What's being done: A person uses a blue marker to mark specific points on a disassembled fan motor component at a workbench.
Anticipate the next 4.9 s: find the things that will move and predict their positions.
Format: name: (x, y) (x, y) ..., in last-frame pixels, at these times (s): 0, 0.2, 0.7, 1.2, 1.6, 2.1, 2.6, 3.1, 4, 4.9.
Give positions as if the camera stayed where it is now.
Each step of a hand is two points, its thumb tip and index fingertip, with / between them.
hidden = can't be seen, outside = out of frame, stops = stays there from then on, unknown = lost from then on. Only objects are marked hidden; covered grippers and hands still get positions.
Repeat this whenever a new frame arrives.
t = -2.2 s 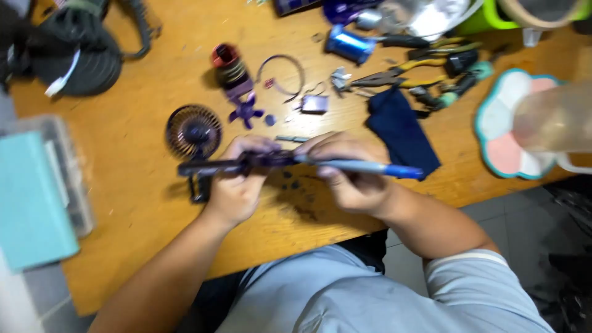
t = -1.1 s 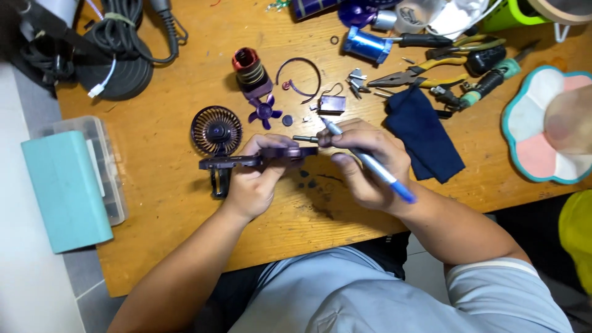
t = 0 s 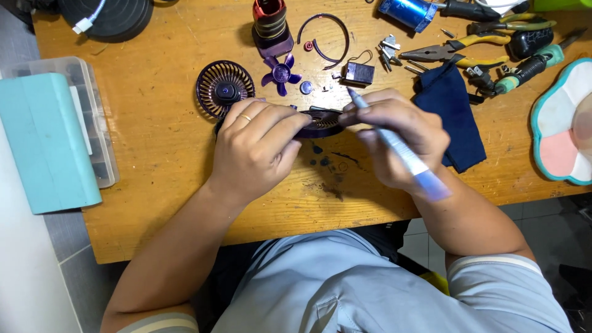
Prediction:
right hand: (359, 128)/(357, 119) (359, 137)/(353, 126) (342, 137)/(342, 129) (339, 147)/(338, 138) (338, 143)/(337, 135) (340, 138)/(339, 130) (341, 141)/(339, 133) (346, 138)/(345, 126) (342, 140)/(340, 130) (349, 144)/(345, 135)

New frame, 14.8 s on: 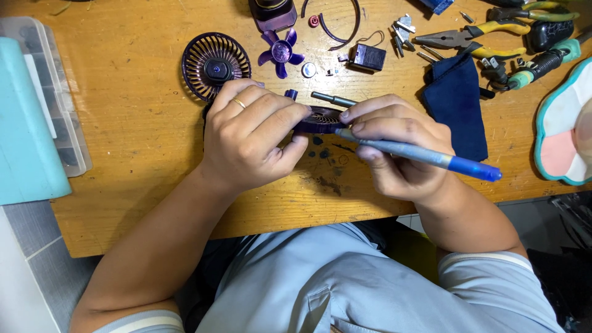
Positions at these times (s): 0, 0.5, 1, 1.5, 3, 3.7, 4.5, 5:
blue and grey marker: (418, 154) (416, 156) (422, 153) (423, 150) (414, 147) (556, 204) (526, 208) (489, 217)
dark purple fan housing half with grille: (317, 119) (317, 120) (316, 120) (317, 121) (320, 119) (324, 109) (320, 109) (319, 112)
right hand: (360, 147)/(358, 133) (360, 149)/(356, 135) (364, 152)/(361, 137) (368, 143)/(365, 128) (373, 130)/(371, 115) (510, 203)/(524, 208) (501, 241)/(553, 199) (488, 248)/(565, 264)

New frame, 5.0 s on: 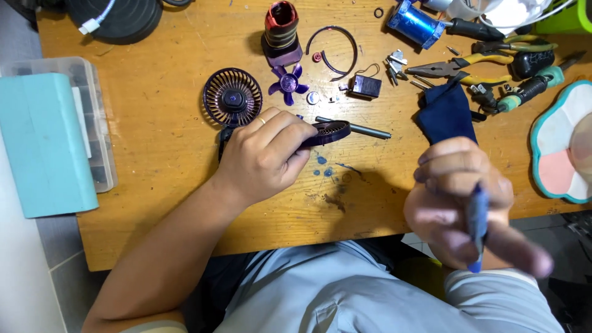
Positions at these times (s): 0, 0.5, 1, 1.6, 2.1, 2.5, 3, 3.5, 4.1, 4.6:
blue and grey marker: (477, 225) (413, 173) (420, 170) (417, 168) (412, 173) (416, 172) (408, 177) (411, 174) stops
dark purple fan housing half with grille: (322, 134) (319, 139) (326, 147) stops
left hand: (306, 139)/(310, 134) (301, 144)/(306, 138) (300, 146)/(315, 143) stops
right hand: (482, 256)/(544, 262) (370, 160)/(368, 145) (368, 169)/(366, 151) (364, 167)/(362, 152) (358, 170)/(357, 156) (362, 170)/(362, 156) (356, 177)/(354, 163) (360, 168)/(358, 153) (358, 172)/(357, 160) (363, 168)/(362, 154)

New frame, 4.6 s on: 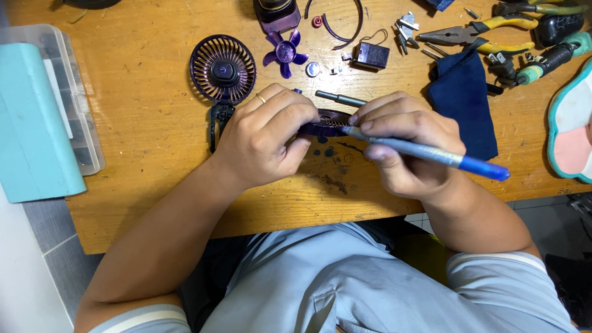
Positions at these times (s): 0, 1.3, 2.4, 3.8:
right hand: (368, 148)/(368, 132) (383, 144)/(383, 127) (379, 149)/(377, 133) (370, 144)/(372, 132)

